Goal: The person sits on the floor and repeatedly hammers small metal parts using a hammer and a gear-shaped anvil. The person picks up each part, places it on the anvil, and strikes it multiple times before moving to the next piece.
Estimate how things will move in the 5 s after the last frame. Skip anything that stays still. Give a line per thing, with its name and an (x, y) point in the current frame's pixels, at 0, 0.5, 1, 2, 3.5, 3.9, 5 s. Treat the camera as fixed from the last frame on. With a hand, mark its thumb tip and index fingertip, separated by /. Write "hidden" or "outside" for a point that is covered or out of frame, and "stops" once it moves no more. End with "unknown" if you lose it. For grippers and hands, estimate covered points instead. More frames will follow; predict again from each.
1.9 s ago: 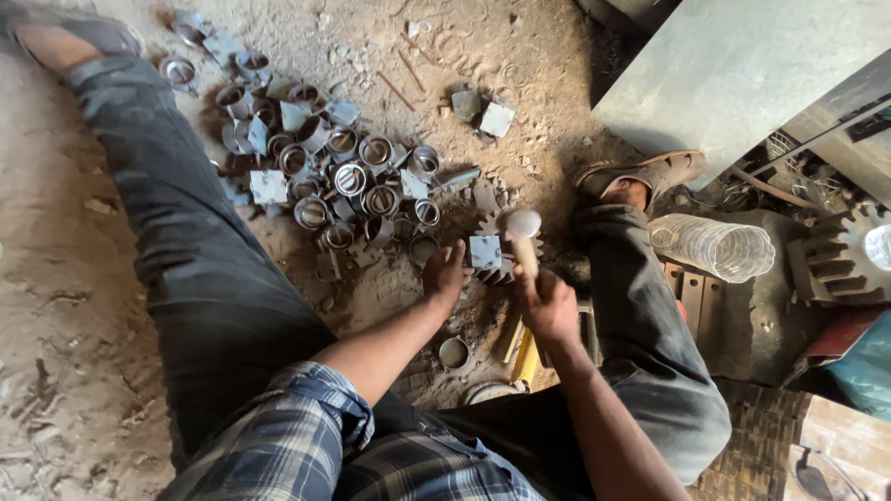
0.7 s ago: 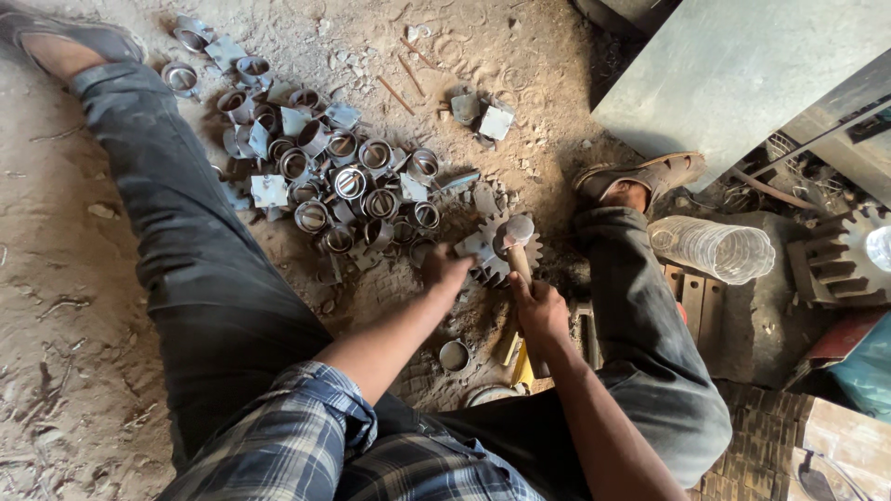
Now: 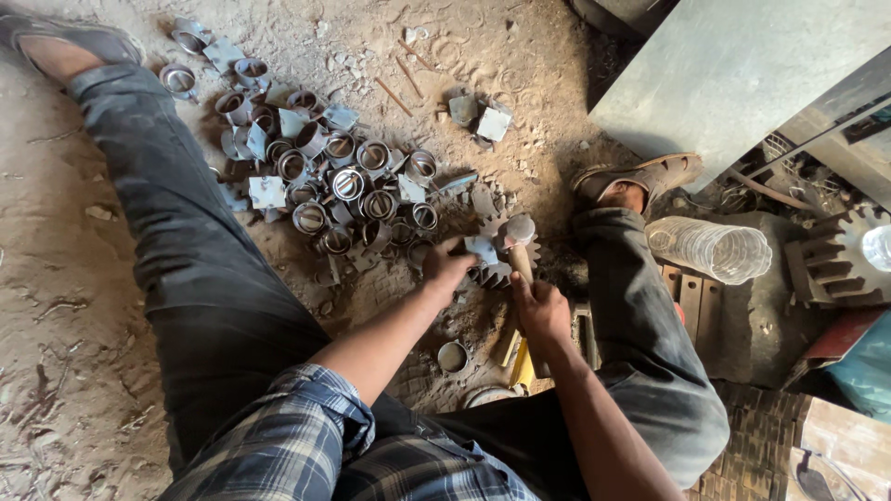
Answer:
hammer with wooden handle: (521, 256) (516, 260) (543, 254) (513, 257) (520, 261) (538, 251) (514, 261)
left hand: (477, 260)/(467, 238) (477, 259)/(470, 246) (474, 255)/(467, 246) (477, 258)/(468, 250) (479, 262)/(461, 249) (474, 260)/(467, 242) (482, 274)/(461, 259)
right hand: (513, 274)/(516, 301) (509, 275)/(516, 301) (531, 266)/(526, 279) (509, 273)/(518, 297) (514, 275)/(515, 309) (527, 271)/(525, 283) (509, 277)/(518, 311)

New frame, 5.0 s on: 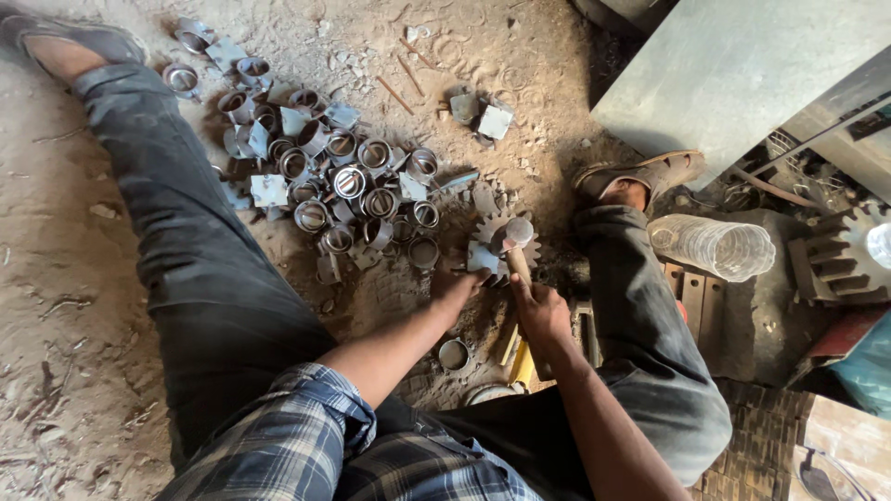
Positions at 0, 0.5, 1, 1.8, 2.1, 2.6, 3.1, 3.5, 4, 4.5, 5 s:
hammer with wooden handle: (518, 259) (526, 256) (529, 256) (546, 247) (525, 254) (511, 260) (539, 247) (517, 258) (532, 258) (537, 255) (518, 253)
left hand: (486, 272)/(465, 257) (482, 257)/(470, 244) (480, 253)/(462, 237) (475, 253)/(471, 241) (473, 256)/(470, 246) (475, 260)/(471, 255) (477, 266)/(473, 260) (475, 263)/(470, 261) (473, 251)/(468, 253) (469, 249)/(467, 253) (470, 258)/(472, 257)
right hand: (513, 274)/(521, 308) (521, 274)/(519, 298) (523, 276)/(518, 287) (537, 264)/(531, 279) (523, 270)/(519, 298) (509, 277)/(515, 307) (532, 263)/(528, 283) (511, 279)/(517, 310) (524, 271)/(525, 294) (526, 266)/(522, 282) (515, 270)/(517, 296)

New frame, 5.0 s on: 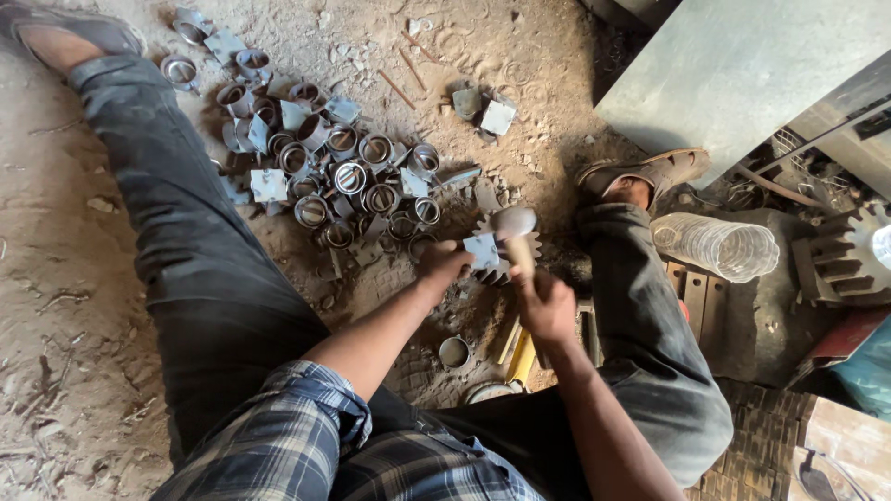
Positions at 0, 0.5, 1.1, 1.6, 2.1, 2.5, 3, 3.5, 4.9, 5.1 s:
metal ring part with square plate: (480, 252) (478, 255) (477, 250) (477, 252) (481, 251) (472, 246) (434, 73) (442, 69) stops
left hand: (471, 255)/(473, 254) (470, 256)/(460, 237) (469, 249)/(463, 243) (465, 249)/(465, 248) (462, 256)/(458, 250) (455, 242)/(451, 239) (436, 115)/(444, 108) (385, 224)/(386, 213) (365, 219)/(353, 179) (359, 214)/(346, 182)
right hand: (516, 267)/(518, 293) (517, 274)/(523, 303) (506, 267)/(507, 291) (520, 262)/(516, 287) (525, 271)/(539, 269) (524, 271)/(542, 265) stops

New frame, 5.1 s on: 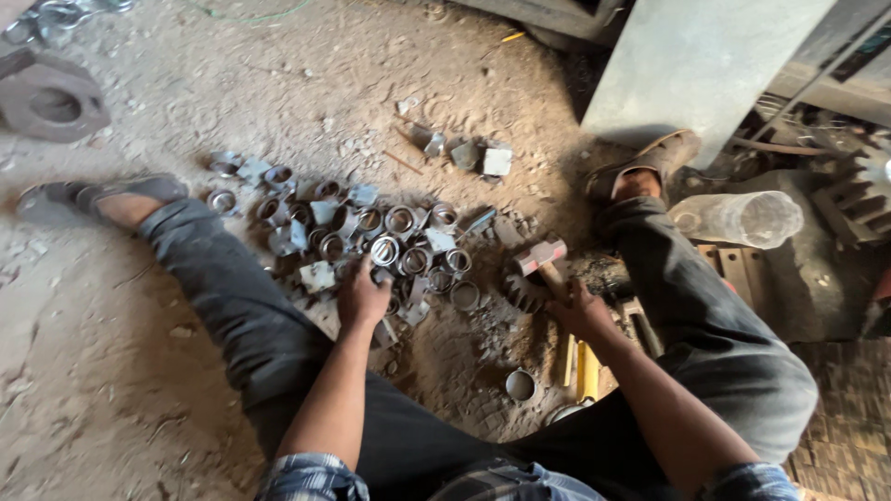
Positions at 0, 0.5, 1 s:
metal ring part with square plate: (381, 280) (399, 283) (404, 285)
left hand: (388, 281)/(370, 256) (403, 283)/(395, 273) (423, 306)/(414, 292)

